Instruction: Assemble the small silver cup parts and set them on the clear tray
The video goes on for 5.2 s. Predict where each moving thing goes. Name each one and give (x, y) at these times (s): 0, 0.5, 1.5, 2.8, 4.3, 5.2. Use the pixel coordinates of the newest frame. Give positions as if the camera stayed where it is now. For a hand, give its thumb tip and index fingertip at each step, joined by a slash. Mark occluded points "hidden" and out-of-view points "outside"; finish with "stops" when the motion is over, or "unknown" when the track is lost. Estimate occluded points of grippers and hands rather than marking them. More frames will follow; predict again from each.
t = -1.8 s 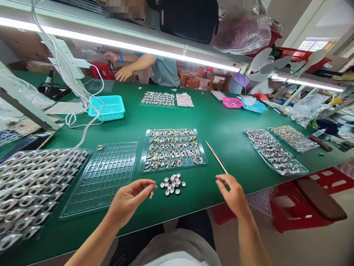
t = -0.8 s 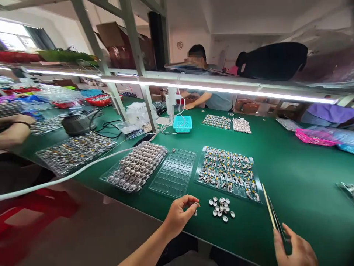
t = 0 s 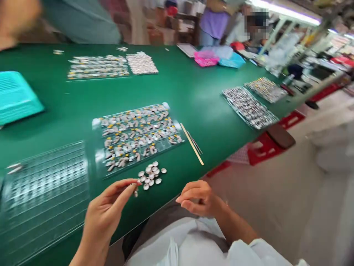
small silver cup assembly: (136, 191) (196, 204) hidden (230, 210) hidden hidden
left hand: (136, 184)/(136, 182) (199, 203)/(193, 194) unknown
right hand: (183, 202)/(177, 203) (209, 189)/(208, 192) unknown

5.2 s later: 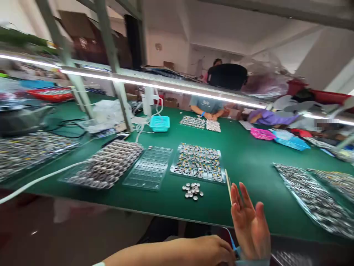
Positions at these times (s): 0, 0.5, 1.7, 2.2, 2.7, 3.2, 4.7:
small silver cup assembly: hidden hidden (203, 187) (203, 188) (205, 194) (203, 194) (205, 190)
right hand: (257, 201)/(240, 187) (234, 202)/(231, 197) (206, 187)/(205, 189) (207, 187)/(204, 191) (207, 193)/(207, 195) (206, 193)/(206, 196) (207, 193)/(205, 190)

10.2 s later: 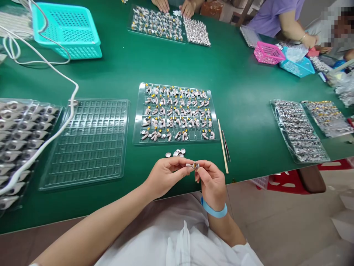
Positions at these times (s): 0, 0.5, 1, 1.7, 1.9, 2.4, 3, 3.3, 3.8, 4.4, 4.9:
left hand: (193, 170)/(195, 167) (194, 168)/(194, 166) (193, 168)/(194, 170) (193, 171)/(190, 175) (191, 172)/(191, 175) (190, 169)/(189, 174) (194, 169)/(188, 172) (195, 170)/(187, 171) (190, 172)/(193, 170) (191, 170)/(194, 167) (192, 171)/(196, 167)
right hand: (199, 167)/(196, 164) (198, 167)/(195, 165) (201, 173)/(201, 162) (197, 174)/(196, 167) (198, 172)/(195, 166) (197, 170)/(196, 166) (198, 176)/(196, 172) (197, 176)/(194, 173) (200, 175)/(201, 166) (198, 172)/(199, 168) (198, 171)/(198, 168)

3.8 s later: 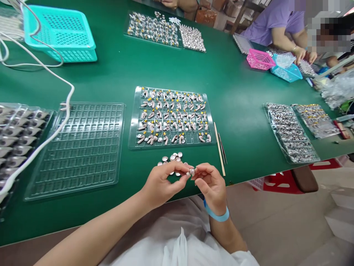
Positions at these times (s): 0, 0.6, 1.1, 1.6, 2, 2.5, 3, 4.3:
left hand: (187, 175)/(190, 174) (188, 173)/(191, 170) (189, 174)/(193, 170) (187, 176)/(191, 173) (184, 175)/(189, 174) (185, 173)/(189, 173) (188, 173)/(193, 170) (194, 178)/(193, 179)
right hand: (197, 179)/(198, 169) (195, 176)/(196, 171) (195, 175)/(195, 171) (192, 173)/(193, 171) (190, 176)/(190, 172) (191, 176)/(191, 173) (194, 174)/(194, 172) (195, 182)/(194, 174)

